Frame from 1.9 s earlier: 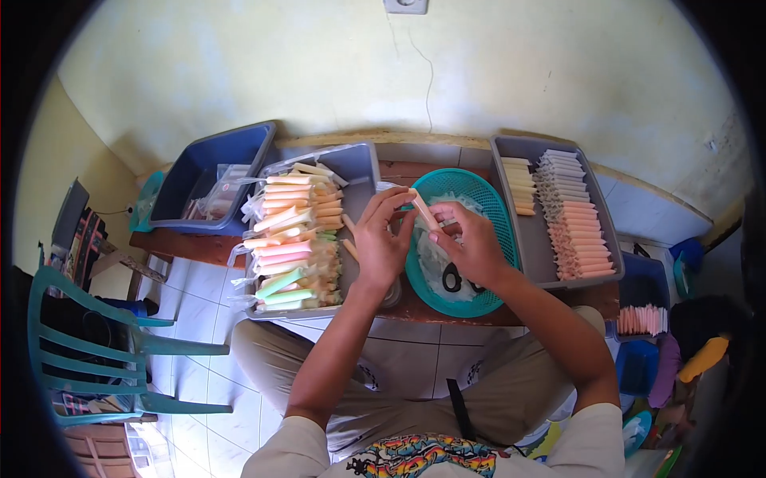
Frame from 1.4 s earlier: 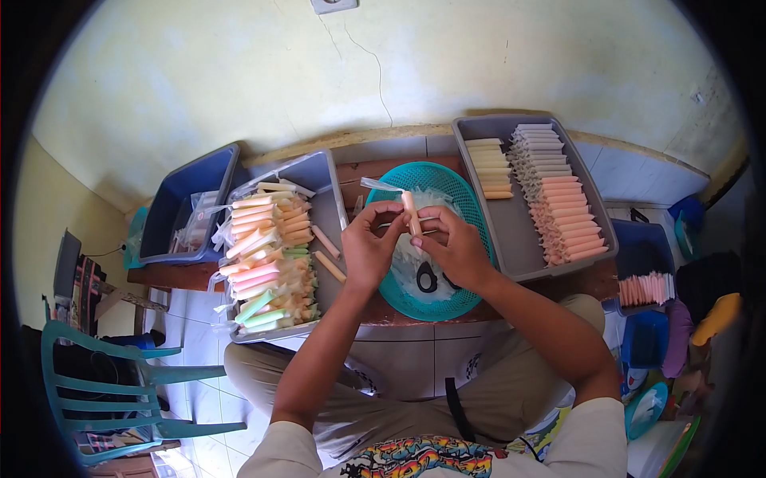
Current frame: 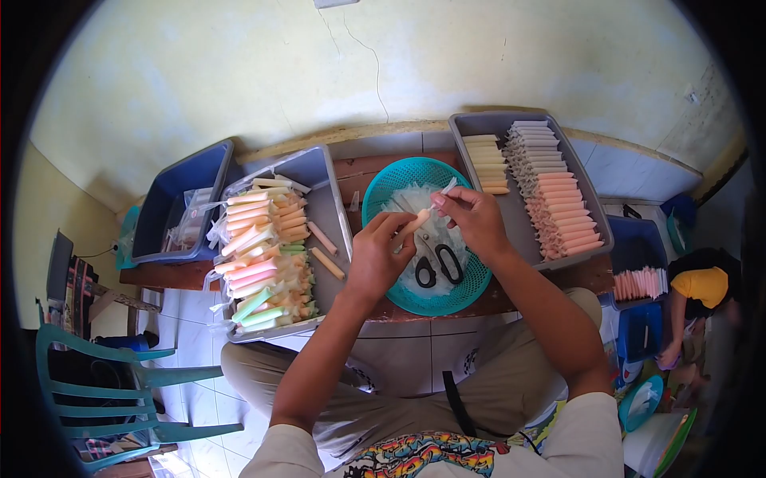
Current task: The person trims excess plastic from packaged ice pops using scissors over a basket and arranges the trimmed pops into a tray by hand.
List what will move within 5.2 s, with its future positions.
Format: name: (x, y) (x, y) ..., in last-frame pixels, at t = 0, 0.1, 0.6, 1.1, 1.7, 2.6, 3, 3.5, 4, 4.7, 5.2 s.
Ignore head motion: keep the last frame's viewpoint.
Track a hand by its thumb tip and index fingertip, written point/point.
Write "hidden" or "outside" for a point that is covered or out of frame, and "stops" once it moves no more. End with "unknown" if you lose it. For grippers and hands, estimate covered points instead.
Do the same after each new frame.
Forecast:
black-handled scissors: (431, 253) (431, 253) (431, 253) (431, 253) (425, 251) (425, 238) (415, 249) (411, 247) (415, 247) (417, 251) (421, 250)
peach ice pop: (412, 225) (410, 224) (394, 224) (384, 222) (382, 225) (352, 214) (349, 214) (367, 220) stops
left hand: (408, 236)/(412, 216) (403, 236)/(409, 217) (384, 242)/(393, 220) (376, 237)/(380, 221) (374, 237)/(378, 221) (348, 226)/(346, 212) (343, 226)/(341, 212) (362, 233)/(362, 216) unknown
right hand: (435, 197)/(433, 201) (436, 196)/(434, 201) (432, 193)/(428, 195) (430, 218)/(431, 204) (425, 271)/(432, 236) (437, 272)/(427, 226) (420, 296)/(410, 234) (404, 284)/(406, 225) (406, 284)/(409, 224) (409, 284)/(410, 231) (412, 280)/(413, 230)

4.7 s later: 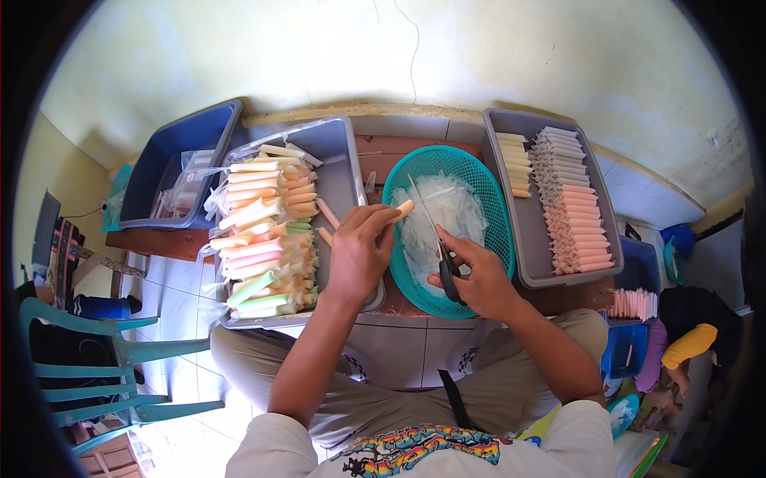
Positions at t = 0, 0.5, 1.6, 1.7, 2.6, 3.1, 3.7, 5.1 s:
peach ice pop: (397, 213) (398, 214) (404, 214) (405, 214) (452, 212) (517, 195) (535, 183) (516, 193)
left hand: (390, 227)/(395, 211) (390, 225)/(394, 210) (392, 226)/(397, 210) (394, 226)/(399, 209) (441, 227)/(439, 209) (521, 209)/(511, 171) (523, 184)/(524, 171) (505, 200)/(495, 199)
right hand: (430, 283)/(436, 226) (433, 278)/(438, 225) (444, 271)/(443, 226) (443, 271)/(443, 227) (469, 226)/(470, 205) (528, 218)/(526, 191) (548, 190)/(542, 183) (528, 186)/(524, 186)

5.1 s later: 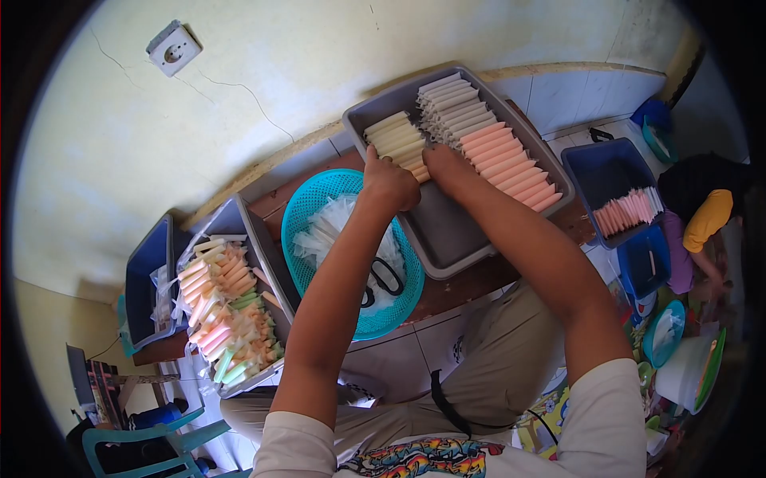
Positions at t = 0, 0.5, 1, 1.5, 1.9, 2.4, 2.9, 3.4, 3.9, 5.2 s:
peach ice pop: (272, 300) (272, 300) (272, 300) (272, 300) (272, 300) (272, 300) (272, 300) (272, 300) hidden (246, 290)
left hand: (401, 190)/(397, 192) (405, 191)/(399, 189) (401, 173)/(406, 158) (373, 196)/(373, 182) (317, 247)/(322, 231) (291, 296)/(288, 279) (234, 303)/(236, 291) (247, 304)/(254, 294) (257, 304)/(261, 308) (225, 294)/(218, 287)
right hand: (429, 159)/(428, 160) (429, 159)/(429, 161) (427, 162)/(426, 151) (405, 176)/(402, 157) (355, 254)/(346, 225) (332, 298)/(321, 272) (267, 317)/(250, 295) (272, 304)/(265, 290) (267, 304)/(278, 303) (266, 299)/(260, 288)

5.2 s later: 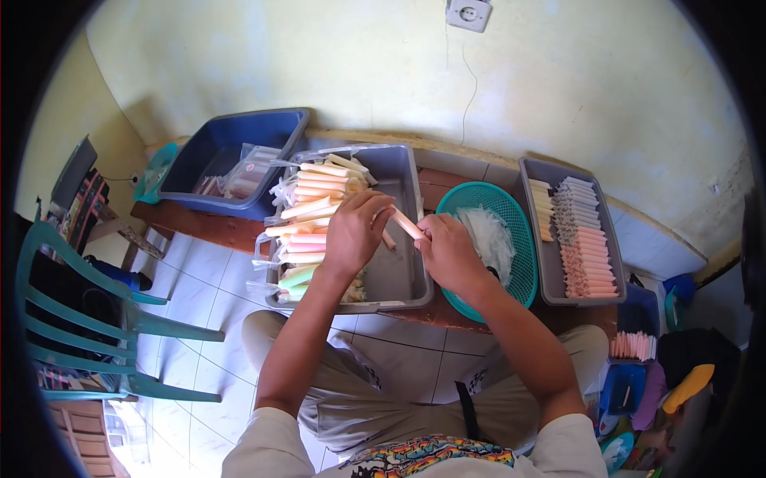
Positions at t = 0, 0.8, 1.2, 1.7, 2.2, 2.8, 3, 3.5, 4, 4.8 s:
peach ice pop: (407, 223) (549, 213) (554, 212) (543, 219) (541, 221) (541, 223) (541, 224) (548, 223) stops
left hand: (389, 212)/(389, 202) (535, 213)/(541, 202) (545, 216)/(546, 203) (533, 223)/(526, 219) (534, 224)/(525, 222) (534, 225)/(523, 222) (534, 225)/(523, 222) (540, 216)/(547, 207) (541, 215)/(539, 203) (453, 229)/(453, 214)
right hand: (418, 243)/(420, 231) (561, 223)/(561, 215) (564, 220)/(564, 214) (552, 218)/(550, 217) (549, 217)/(546, 217) (551, 217)/(548, 217) (552, 217)/(548, 217) (565, 217)/(560, 208) (566, 220)/(570, 203) (489, 252)/(491, 224)

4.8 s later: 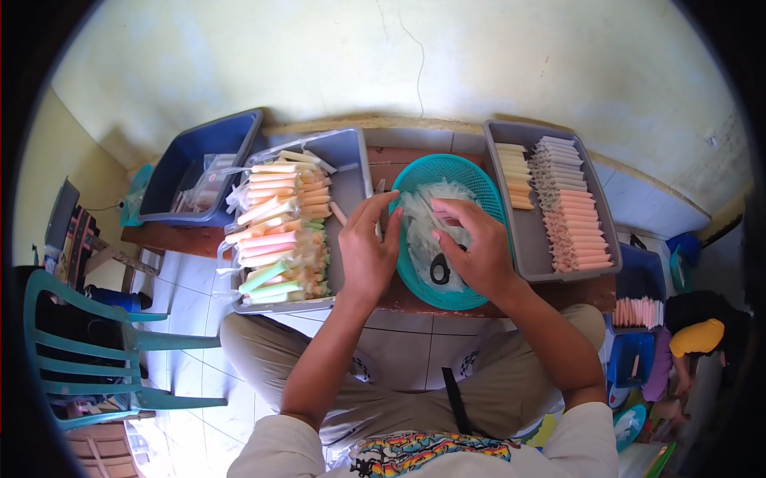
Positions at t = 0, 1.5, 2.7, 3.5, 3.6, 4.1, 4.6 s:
peach ice pop: hidden (258, 209) (325, 210) (434, 204) (436, 205) (430, 214) (427, 217)
left hand: (396, 212)/(393, 196) (245, 219)/(246, 208) (330, 208)/(319, 185) (428, 209)/(425, 188) (431, 214)/(429, 194) (425, 226)/(430, 206) (422, 231)/(425, 208)
right hand: (438, 233)/(436, 202) (272, 206)/(269, 199) (335, 221)/(332, 204) (438, 210)/(440, 196) (442, 211)/(440, 201) (447, 204)/(444, 196) (449, 201)/(447, 203)

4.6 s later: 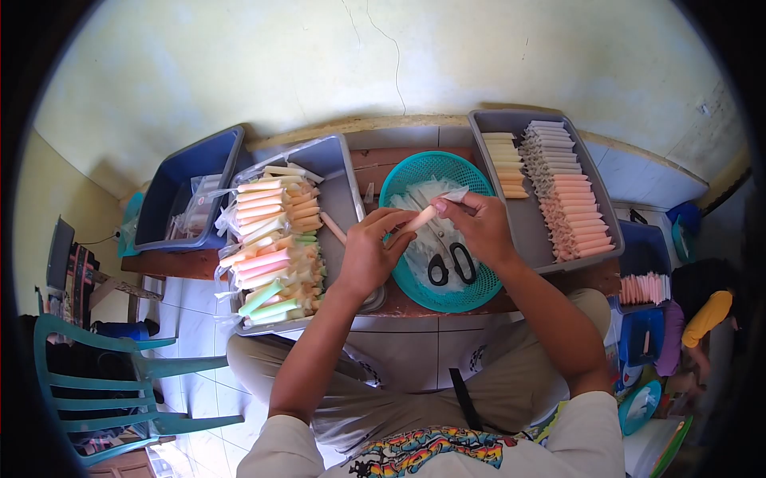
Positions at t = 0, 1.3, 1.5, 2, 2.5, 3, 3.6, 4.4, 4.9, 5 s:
black-handled scissors: (444, 252) (444, 252) (441, 247) (442, 245) (455, 232) (439, 240) (438, 245) (439, 247) (443, 246) (444, 241)
peach ice pop: (418, 221) (405, 217) (406, 217) (408, 219) (376, 204) (371, 208) (384, 216) stops
left hand: (413, 236)/(414, 213) (400, 232)/(402, 209) (401, 232)/(403, 209) (401, 233)/(404, 210) (368, 217)/(374, 195) (360, 218)/(364, 199) (373, 226)/(381, 209) stops
right hand: (438, 203)/(437, 204) (438, 250)/(448, 216) (439, 272)/(449, 240) (442, 267)/(448, 227) (444, 265)/(452, 213) (442, 283)/(434, 222) (436, 286)/(432, 223) (432, 285)/(433, 229) (432, 277)/(439, 228) (433, 275)/(442, 225)

